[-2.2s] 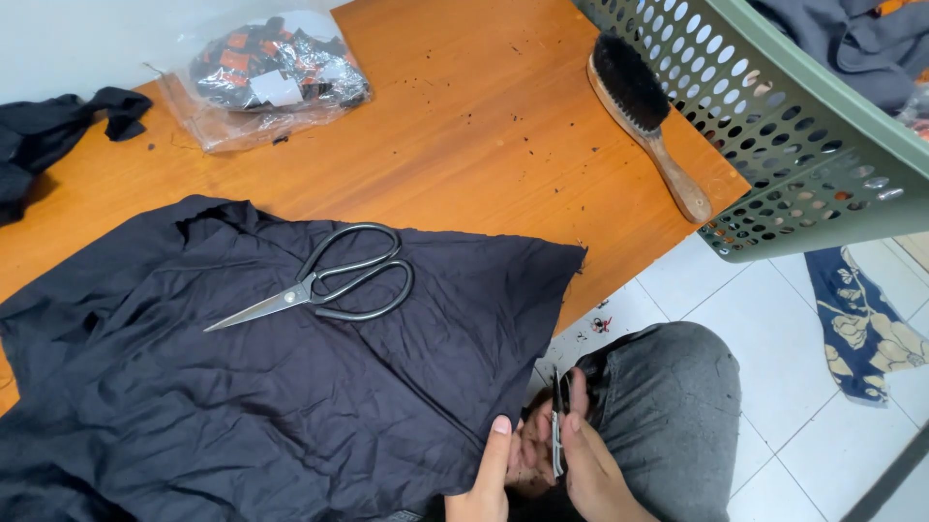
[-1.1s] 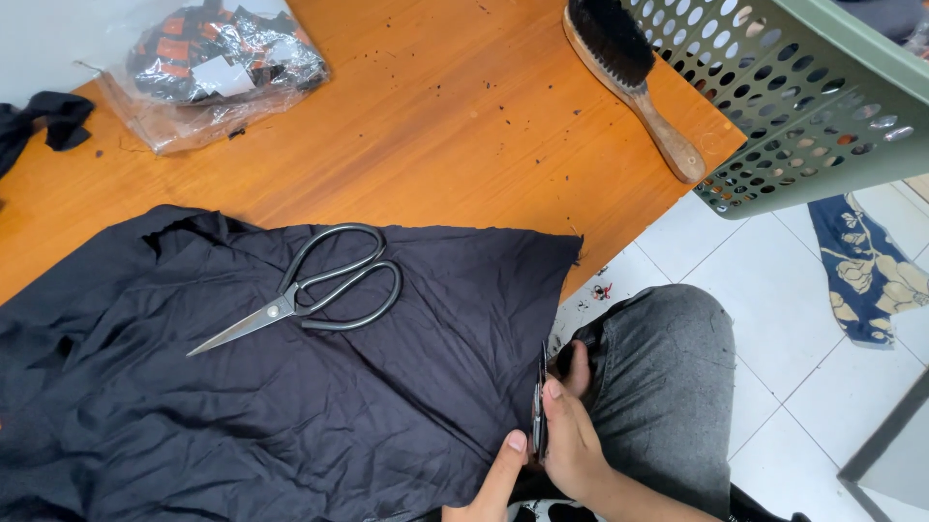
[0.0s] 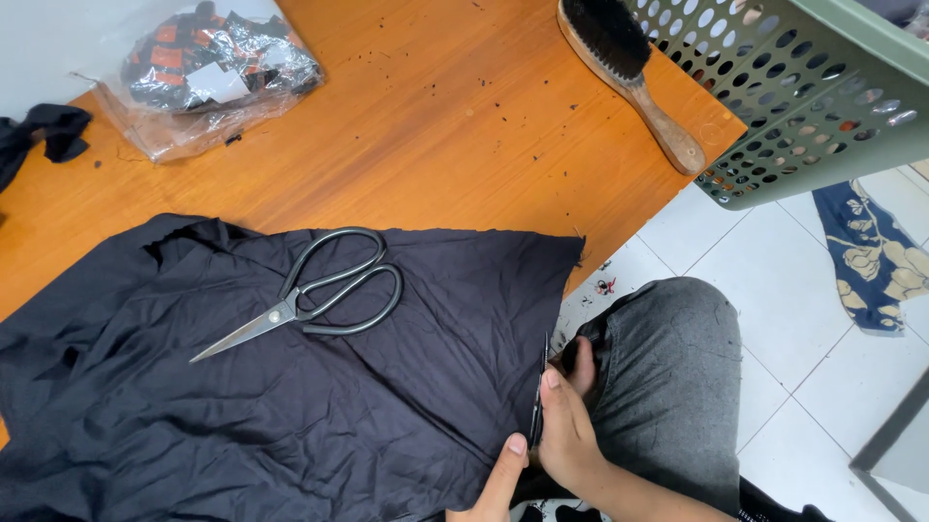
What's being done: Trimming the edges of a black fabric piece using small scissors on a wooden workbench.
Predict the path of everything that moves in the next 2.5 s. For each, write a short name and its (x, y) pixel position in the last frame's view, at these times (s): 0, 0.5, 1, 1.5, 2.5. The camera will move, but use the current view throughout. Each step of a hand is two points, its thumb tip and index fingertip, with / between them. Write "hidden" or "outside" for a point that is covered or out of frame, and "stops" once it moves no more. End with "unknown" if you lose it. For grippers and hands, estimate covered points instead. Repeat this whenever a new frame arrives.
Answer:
left hand: (527, 441)/(524, 450) (527, 441)/(524, 457) (522, 445)/(524, 463) (517, 443)/(525, 468) (518, 448)/(522, 481)
right hand: (550, 371)/(506, 368) (552, 367)/(509, 352) (550, 366)/(513, 376) (554, 372)/(517, 340) (552, 369)/(522, 344)

